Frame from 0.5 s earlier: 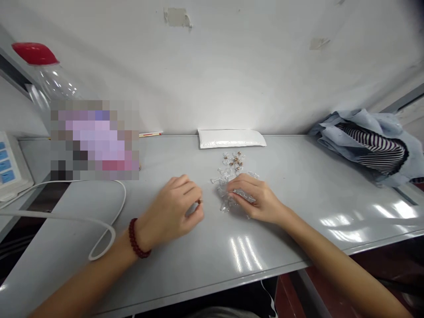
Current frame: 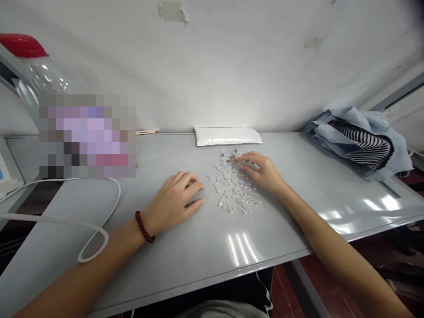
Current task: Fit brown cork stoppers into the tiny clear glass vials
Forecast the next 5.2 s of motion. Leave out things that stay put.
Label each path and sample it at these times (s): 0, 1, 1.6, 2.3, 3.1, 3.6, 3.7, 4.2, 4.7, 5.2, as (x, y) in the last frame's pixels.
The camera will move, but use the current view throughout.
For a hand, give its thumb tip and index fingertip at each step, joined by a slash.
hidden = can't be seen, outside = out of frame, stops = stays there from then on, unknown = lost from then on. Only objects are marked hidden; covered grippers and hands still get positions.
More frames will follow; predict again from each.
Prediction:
tiny clear glass vial: hidden (234, 164) (218, 197) hidden hidden hidden hidden hidden hidden hidden
tiny clear glass vial: hidden hidden hidden hidden (232, 159) (218, 189) (217, 192) (214, 193) (222, 186) hidden
left hand: (200, 198)/(201, 193) (197, 191)/(199, 192) (216, 200)/(212, 208) (199, 201)/(203, 197) (197, 192)/(201, 194) (214, 198)/(216, 195) (216, 198)/(214, 198) (213, 199)/(207, 206) (207, 198)/(200, 211) (206, 202)/(207, 196)
right hand: (242, 165)/(236, 164) (243, 168)/(232, 166) (217, 198)/(217, 199) (232, 178)/(231, 176) (237, 168)/(229, 161) (224, 187)/(212, 182) (220, 194)/(209, 188) (217, 195)/(211, 197) (224, 186)/(220, 190) (237, 169)/(232, 169)

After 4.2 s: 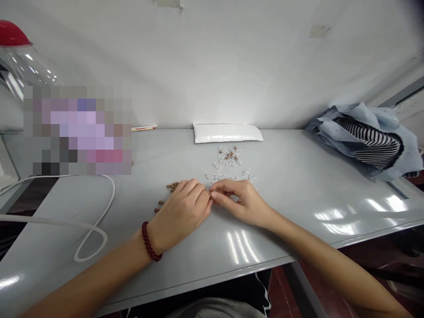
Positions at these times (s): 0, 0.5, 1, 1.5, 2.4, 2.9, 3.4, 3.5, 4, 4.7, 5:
tiny clear glass vial: (211, 192) (219, 185) hidden hidden hidden hidden hidden hidden hidden hidden hidden
tiny clear glass vial: hidden hidden hidden (235, 157) (217, 199) (227, 184) hidden hidden hidden hidden hidden
tiny clear glass vial: hidden hidden hidden hidden hidden hidden hidden (235, 153) (220, 168) hidden hidden
left hand: (209, 198)/(204, 205) (204, 197)/(197, 210) (203, 201)/(204, 195) (192, 179)/(190, 183) (213, 198)/(206, 207) (199, 197)/(193, 205) (191, 177)/(191, 172) (192, 171)/(193, 169) (199, 178)/(201, 176) (190, 183)/(189, 187) (190, 180)/(193, 180)
right hand: (213, 195)/(207, 196) (222, 185)/(217, 189) (236, 167)/(230, 167) (238, 161)/(234, 155) (216, 201)/(218, 197) (227, 186)/(229, 188) (238, 163)/(235, 164) (240, 158)/(234, 157) (225, 172)/(220, 171) (237, 170)/(234, 172) (236, 153)/(227, 152)

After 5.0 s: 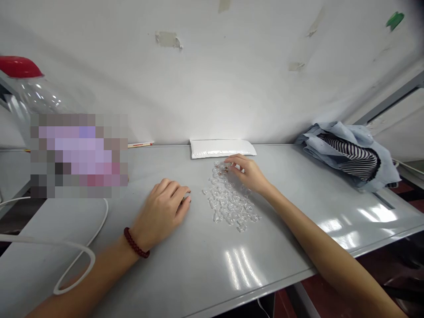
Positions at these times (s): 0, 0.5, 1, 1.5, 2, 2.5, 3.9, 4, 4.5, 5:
tiny clear glass vial: hidden (225, 174) (221, 187) (200, 195) (201, 202) hidden hidden hidden hidden hidden
tiny clear glass vial: hidden hidden hidden hidden hidden hidden (225, 179) (222, 182) (206, 204) (216, 192)
left hand: (187, 197)/(190, 197) (186, 198)/(191, 197) (200, 204)/(203, 199) (198, 206)/(199, 208) (197, 204)/(194, 212) (194, 204)/(199, 203) (187, 200)/(192, 203) (189, 200)/(195, 202) (205, 206)/(204, 213) (194, 207)/(193, 214)
right hand: (232, 168)/(223, 168) (230, 178)/(223, 179) (225, 186)/(222, 186) (214, 194)/(198, 198) (207, 201)/(202, 204) (208, 217)/(202, 211) (227, 180)/(213, 176) (225, 181)/(213, 177) (207, 203)/(204, 212) (217, 194)/(212, 195)

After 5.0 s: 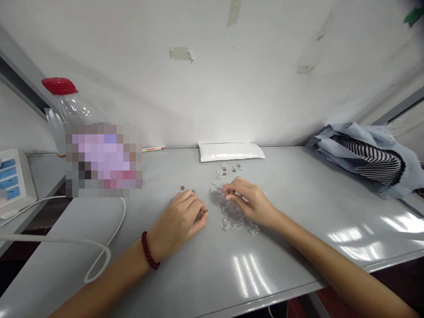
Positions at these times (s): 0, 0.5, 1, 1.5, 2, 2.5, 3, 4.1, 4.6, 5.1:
tiny clear glass vial: hidden hidden (224, 174) (214, 207) hidden hidden hidden hidden hidden hidden
tiny clear glass vial: hidden hidden hidden (239, 169) (241, 169) (243, 169) (219, 193) hidden hidden hidden
tiny clear glass vial: hidden hidden hidden (232, 171) (232, 171) (232, 171) (232, 171) (232, 171) (234, 172) (216, 205)
small brown cork stopper: hidden hidden hidden (211, 208) (198, 202) (214, 203) hidden hidden hidden hidden
left hand: (204, 209)/(202, 216) (196, 201)/(198, 204) (197, 201)/(201, 201) (209, 210)/(206, 224) (197, 204)/(195, 209) (195, 200)/(198, 198) (208, 209)/(209, 208) (211, 211)/(213, 207) (205, 205)/(204, 210) (210, 203)/(211, 206)
right hand: (226, 196)/(221, 197) (226, 172)/(216, 173) (227, 179)/(224, 179) (214, 207)/(214, 205) (235, 173)/(235, 173) (244, 169)/(242, 171) (221, 194)/(218, 194) (240, 176)/(238, 177) (238, 172)/(231, 174) (217, 207)/(212, 209)

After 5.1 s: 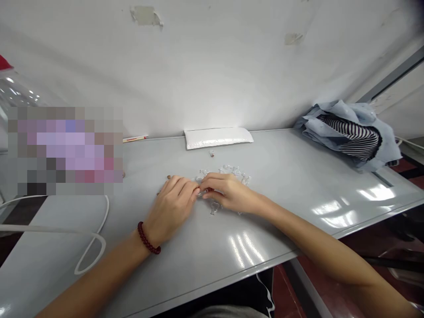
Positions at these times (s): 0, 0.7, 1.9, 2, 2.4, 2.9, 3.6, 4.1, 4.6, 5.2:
tiny clear glass vial: (201, 191) (208, 181) hidden hidden hidden hidden hidden hidden hidden hidden
tiny clear glass vial: (212, 154) (212, 154) (203, 194) (204, 193) (205, 191) (213, 181) hidden hidden hidden hidden
tiny clear glass vial: hidden hidden hidden hidden hidden hidden hidden (202, 193) (200, 200) (205, 203)
small brown cork stopper: hidden hidden hidden hidden (202, 191) (198, 199) hidden hidden hidden hidden
left hand: (197, 190)/(199, 193) (197, 195)/(196, 203) (200, 196)/(199, 205) (199, 197)/(198, 207) (199, 197)/(198, 199) (190, 197)/(190, 203) (190, 192)/(191, 197) (194, 193)/(199, 191) (197, 195)/(200, 198) (202, 202)/(205, 206)
right hand: (205, 193)/(200, 196) (218, 184)/(213, 189) (206, 199)/(200, 199) (207, 196)/(201, 198) (211, 193)/(204, 192) (215, 183)/(211, 184) (213, 211)/(210, 213) (207, 200)/(199, 199) (202, 205)/(197, 204) (207, 207)/(203, 211)

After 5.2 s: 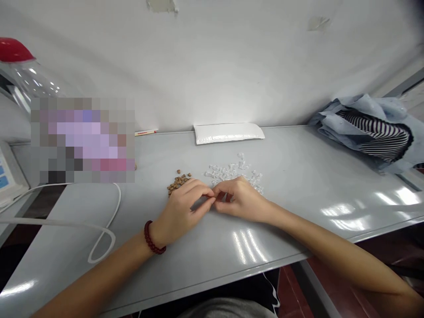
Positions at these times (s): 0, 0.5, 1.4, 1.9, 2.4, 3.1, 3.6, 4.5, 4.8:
tiny clear glass vial: (215, 198) (213, 197) (215, 188) (210, 192) (210, 192) (213, 194) (212, 195) (210, 192) (210, 192)
left hand: (211, 197)/(214, 201) (210, 201)/(215, 194) (198, 192)/(199, 195) (196, 190)/(196, 195) (204, 193)/(204, 196) (215, 201)/(212, 206) (213, 201)/(210, 208) (190, 192)/(189, 195) (191, 192)/(191, 195)
right hand: (215, 203)/(212, 206) (216, 200)/(211, 201) (217, 188)/(216, 188) (224, 189)/(217, 188) (224, 183)/(207, 179) (214, 190)/(214, 201) (210, 192)/(215, 207) (227, 209)/(238, 210) (231, 210)/(237, 213)

